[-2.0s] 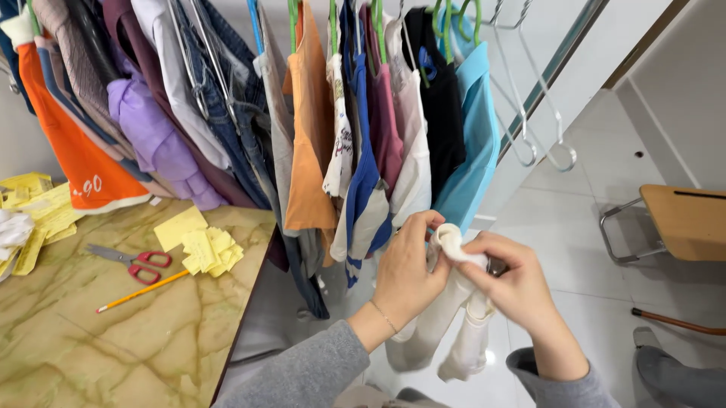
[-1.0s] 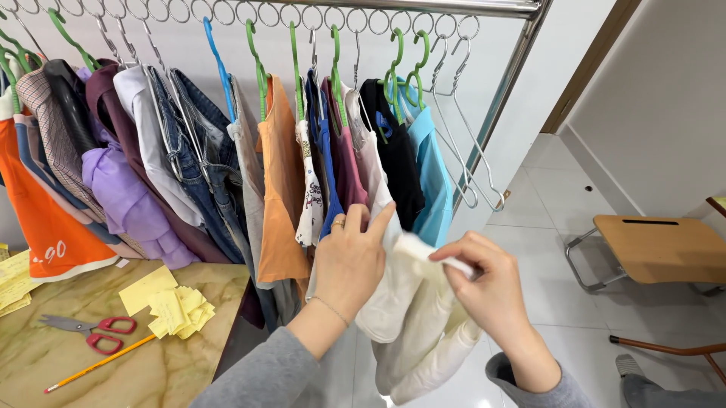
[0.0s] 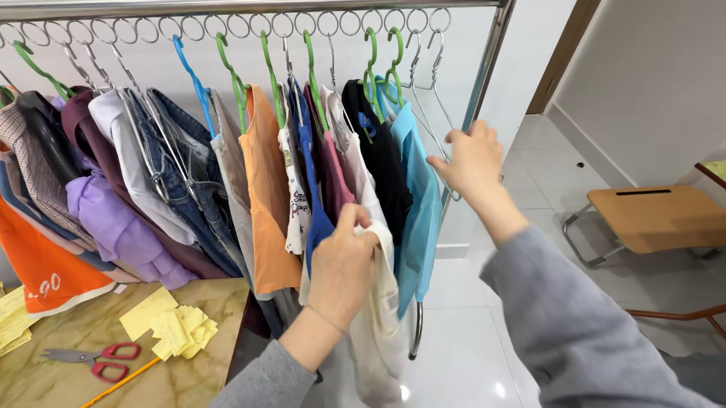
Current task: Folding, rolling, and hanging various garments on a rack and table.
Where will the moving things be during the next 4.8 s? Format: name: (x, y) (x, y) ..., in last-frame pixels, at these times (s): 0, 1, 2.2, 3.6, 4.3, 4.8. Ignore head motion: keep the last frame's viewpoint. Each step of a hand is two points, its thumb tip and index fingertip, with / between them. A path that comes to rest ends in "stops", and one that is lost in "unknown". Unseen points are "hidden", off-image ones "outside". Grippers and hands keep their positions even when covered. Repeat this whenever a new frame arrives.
white T-shirt: (377, 312) (406, 327) (359, 350) (579, 364) (494, 272) (438, 212)
silver wire hanger: (427, 122) (566, 370) (471, 321) (695, 343) (455, 273) (429, 109)
left hand: (366, 245)/(370, 249) (375, 276)/(392, 259) (361, 309)/(316, 310) (464, 289)/(467, 283) (469, 228)/(423, 196) (432, 208)/(420, 197)
right hand: (435, 159)/(450, 144) outside (441, 388)/(439, 374) outside (452, 301)/(453, 299) (431, 159)/(435, 150)

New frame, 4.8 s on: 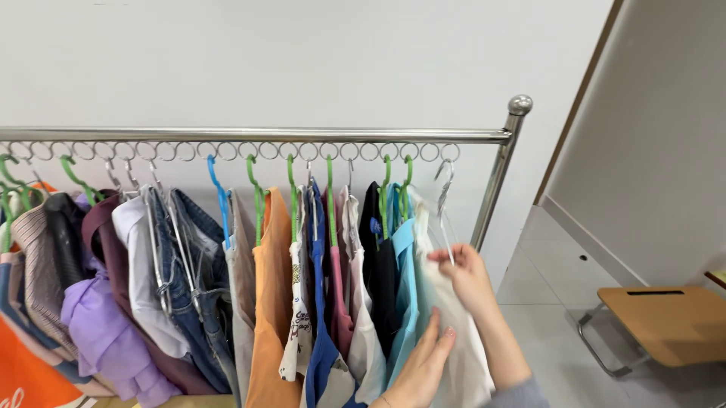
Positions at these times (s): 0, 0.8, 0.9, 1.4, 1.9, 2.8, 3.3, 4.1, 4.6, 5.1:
white T-shirt: (454, 329) (437, 334) stops
silver wire hanger: (440, 221) (417, 213) stops
left hand: (449, 329)/(434, 310) outside/(309, 398) outside outside outside outside outside outside outside outside
right hand: (442, 267)/(446, 258) (364, 314)/(357, 303) (287, 359)/(280, 351) outside outside outside unknown

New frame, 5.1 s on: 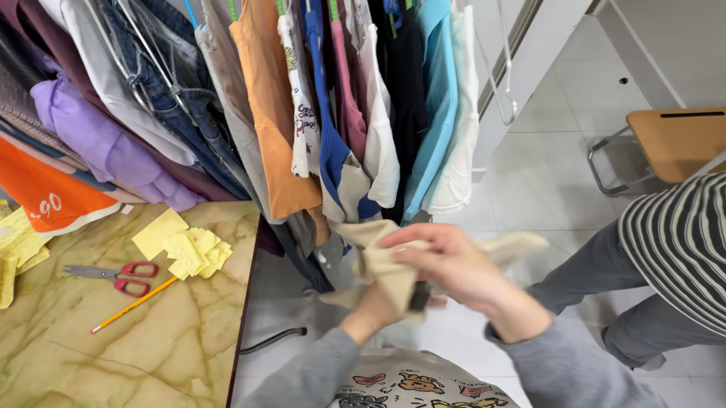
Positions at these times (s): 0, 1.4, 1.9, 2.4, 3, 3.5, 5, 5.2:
silver wire hanger: (499, 62) (499, 62) (499, 62) (499, 62) outside (693, 300) (684, 247) (511, 186)
beige long-sleeve shirt with photo print: (397, 270) (447, 309) (450, 275) (431, 260) (442, 221) (438, 246) (435, 270) (439, 261)
left hand: (434, 303)/(381, 233) (432, 255)/(431, 254) (359, 228)/(378, 219) (380, 178)/(396, 175) (412, 173)/(442, 159) (419, 174)/(437, 150) (455, 188)/(448, 192) (364, 156)/(343, 172)
right hand: (402, 249)/(389, 236) (475, 264)/(461, 251) (537, 273)/(522, 281) (515, 158)/(524, 115) (532, 74)/(508, 56) outside/(718, 369) (493, 287)/(496, 262) (592, 294)/(596, 283)

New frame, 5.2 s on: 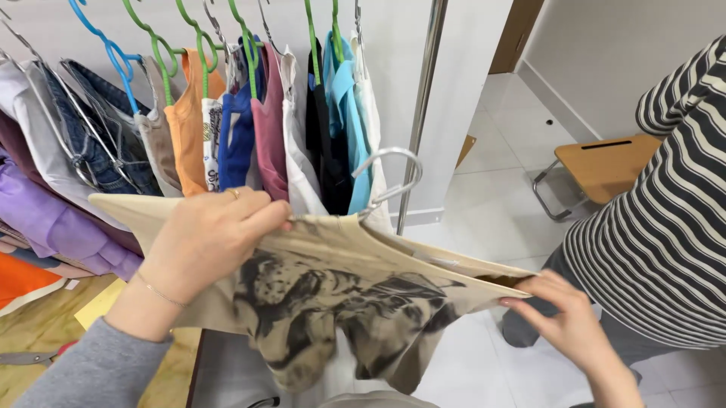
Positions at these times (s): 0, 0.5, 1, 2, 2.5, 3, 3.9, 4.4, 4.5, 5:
silver wire hanger: (380, 221) (516, 232) (679, 217) (385, 37) hidden hidden hidden hidden hidden (382, 40)
beige long-sleeve shirt with photo print: (346, 289) (439, 294) (560, 258) (414, 160) hidden hidden hidden hidden hidden (396, 195)
left hand: (282, 208)/(265, 224) (380, 232)/(361, 230) (408, 231)/(409, 207) (349, 195)/(339, 161) outside outside unknown
right hand: (506, 308)/(508, 298) (553, 259)/(545, 252) (721, 268)/(712, 270) (396, 93)/(400, 77) (242, 292)/(230, 291) outside outside outside outside (351, 316)/(345, 308)

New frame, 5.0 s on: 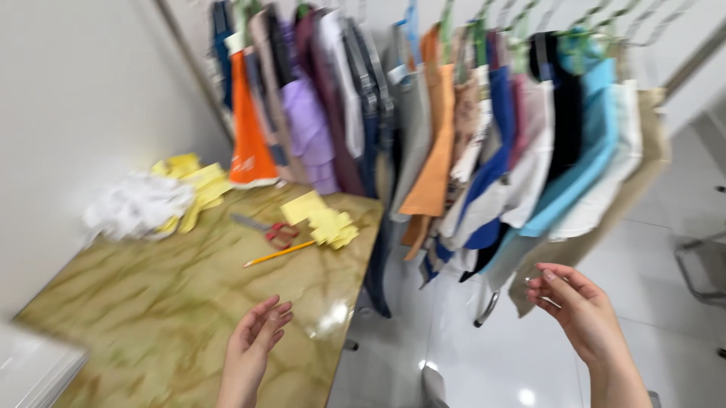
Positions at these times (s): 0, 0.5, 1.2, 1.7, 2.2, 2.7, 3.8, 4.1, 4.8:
silver wire hanger: (649, 48) (649, 48) (713, 51) (708, 104) (647, 185) outside hidden hidden hidden
beige long-sleeve shirt with photo print: (630, 187) (630, 187) (682, 160) (698, 195) (644, 224) (586, 223) (510, 286) (462, 344) outside
left hand: (274, 315)/(279, 301) (520, 186)/(524, 180) (699, 122)/(669, 95) outside/(704, 177) outside/(706, 260) (606, 194)/(602, 201) (514, 270)/(517, 271) (461, 369)/(458, 357) outside
right hand: (548, 276)/(539, 269) (698, 145)/(709, 133) (699, 75)/(696, 69) (701, 124)/(696, 123) (629, 170)/(637, 170) outside (522, 286)/(532, 285) (475, 305)/(461, 309) (388, 331)/(362, 348)

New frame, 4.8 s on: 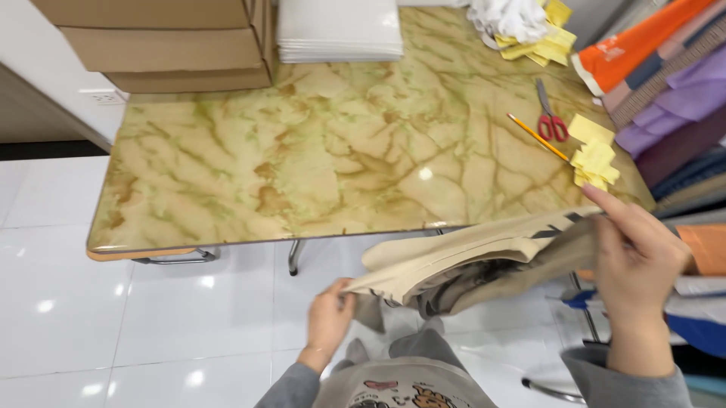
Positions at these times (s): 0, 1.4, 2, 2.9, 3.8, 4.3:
beige long-sleeve shirt with photo print: (471, 266) (374, 145) (376, 168) (368, 148) (377, 152) (377, 155)
left hand: (350, 295)/(357, 284) (288, 97)/(274, 111) (205, 226)/(200, 247) (348, 183)/(351, 187) (367, 179)/(368, 162) (399, 216)/(411, 198)
right hand: (612, 211)/(590, 190) (418, 81)/(434, 88) (452, 121)/(454, 113) (409, 192)/(414, 184) (447, 217)/(455, 207) (427, 234)/(428, 244)

